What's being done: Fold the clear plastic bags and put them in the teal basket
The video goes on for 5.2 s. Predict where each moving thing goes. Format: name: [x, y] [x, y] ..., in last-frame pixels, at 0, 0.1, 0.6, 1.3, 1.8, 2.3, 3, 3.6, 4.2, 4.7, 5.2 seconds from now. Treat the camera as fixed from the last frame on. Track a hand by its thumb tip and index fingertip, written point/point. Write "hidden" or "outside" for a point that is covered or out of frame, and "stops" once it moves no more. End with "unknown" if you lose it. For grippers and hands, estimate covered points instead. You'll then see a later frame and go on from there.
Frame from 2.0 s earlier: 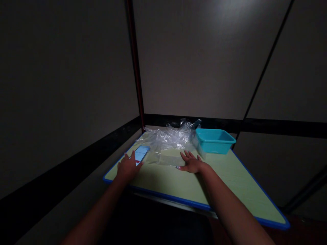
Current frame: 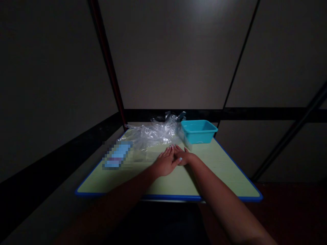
left hand: [180, 159]/[174, 148] [177, 159]/[171, 149] [153, 149]/[150, 143] [147, 152]/[149, 152] [148, 153]/[149, 153] [147, 150]/[148, 152] [148, 152]/[149, 153] [148, 152]/[145, 155] [144, 151]/[145, 152] [163, 156]/[164, 147] [172, 167]/[172, 152]
right hand: [172, 164]/[168, 148] [170, 163]/[169, 147] [165, 165]/[169, 145] unknown

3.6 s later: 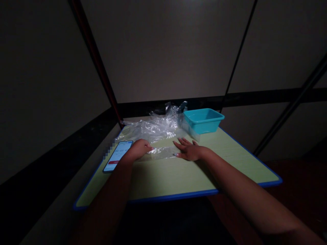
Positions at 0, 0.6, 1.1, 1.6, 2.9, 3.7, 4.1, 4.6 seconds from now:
clear plastic bag: [163, 152] [162, 153] [169, 151] [162, 153] [168, 152] [168, 151] [168, 151] [176, 150]
left hand: [153, 149]/[150, 152] [148, 148]/[149, 148] [171, 150]/[171, 141] [183, 161]/[179, 145] [171, 153]/[161, 144] [169, 153]/[164, 142] stops

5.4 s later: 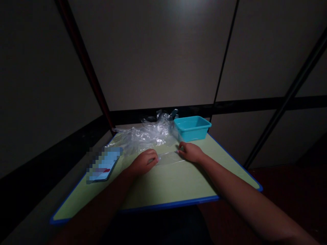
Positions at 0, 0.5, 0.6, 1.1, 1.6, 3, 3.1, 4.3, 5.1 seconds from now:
left hand: [158, 159]/[157, 163] [159, 167]/[156, 162] [160, 169]/[157, 162] [160, 168]/[157, 162] [156, 158]/[156, 161] [156, 157]/[162, 162] [156, 156]/[162, 159] [162, 166]/[165, 162] [161, 164]/[165, 163]
right hand: [178, 152]/[180, 148] [177, 152]/[180, 149] [177, 152]/[180, 150] [178, 151]/[181, 151] [176, 150]/[179, 152] [181, 146]/[183, 151] stops

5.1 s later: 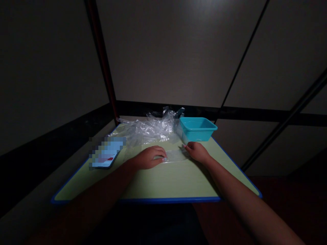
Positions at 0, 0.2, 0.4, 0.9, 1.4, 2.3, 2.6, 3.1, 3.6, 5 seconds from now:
clear plastic bag: [173, 155] [173, 156] [173, 155] [173, 148] [162, 153] [156, 151] [154, 152] [156, 152] [152, 154] [153, 154]
left hand: [165, 160]/[168, 160] [165, 160]/[168, 160] [165, 162]/[169, 159] [165, 162]/[169, 160] [157, 140]/[160, 147] [152, 137]/[156, 143] [153, 136]/[157, 146] [154, 149]/[153, 143] [154, 148]/[152, 148] [152, 149]/[148, 154]
right hand: [184, 145]/[188, 151] [185, 146]/[188, 152] [185, 145]/[184, 146] [179, 137]/[178, 134] [160, 138]/[159, 132] [158, 136]/[156, 138] [158, 144]/[155, 145] [162, 141]/[162, 140] [158, 169]/[161, 145] [162, 149]/[158, 148]

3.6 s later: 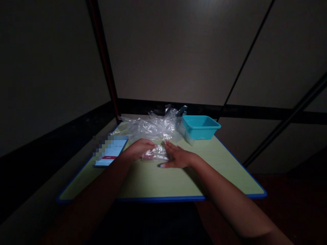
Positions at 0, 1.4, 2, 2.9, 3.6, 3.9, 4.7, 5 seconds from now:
left hand: [158, 146]/[155, 147] [155, 147]/[151, 152] [151, 138]/[150, 131] [165, 153]/[163, 143] [157, 146]/[158, 133] [165, 153]/[163, 142] [149, 136]/[151, 125] [168, 152]/[169, 141]
right hand: [162, 167]/[164, 143] [165, 147]/[160, 146] [165, 149]/[160, 146] [164, 149]/[161, 145] [162, 163]/[159, 148] [160, 170]/[157, 154] [164, 154]/[164, 141] [164, 158]/[163, 145]

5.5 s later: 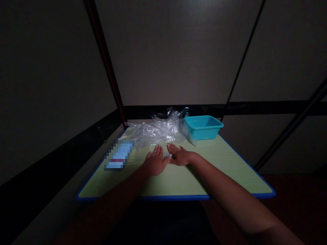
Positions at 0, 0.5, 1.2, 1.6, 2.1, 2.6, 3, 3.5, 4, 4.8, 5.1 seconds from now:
left hand: [169, 156]/[163, 148] [169, 158]/[169, 148] [158, 147]/[155, 138] [172, 162]/[172, 150] [166, 156]/[159, 147] [168, 160]/[162, 151] [165, 156]/[157, 146] [157, 143]/[157, 136] [162, 153]/[161, 155] [167, 158]/[167, 160] [168, 159]/[170, 159]
right hand: [167, 162]/[167, 146] [167, 164]/[166, 147] [167, 154]/[166, 142] [169, 170]/[166, 147] [167, 171]/[167, 146] [168, 172]/[167, 146] [168, 172]/[167, 146] [167, 153]/[167, 141] [176, 136]/[171, 141] stops

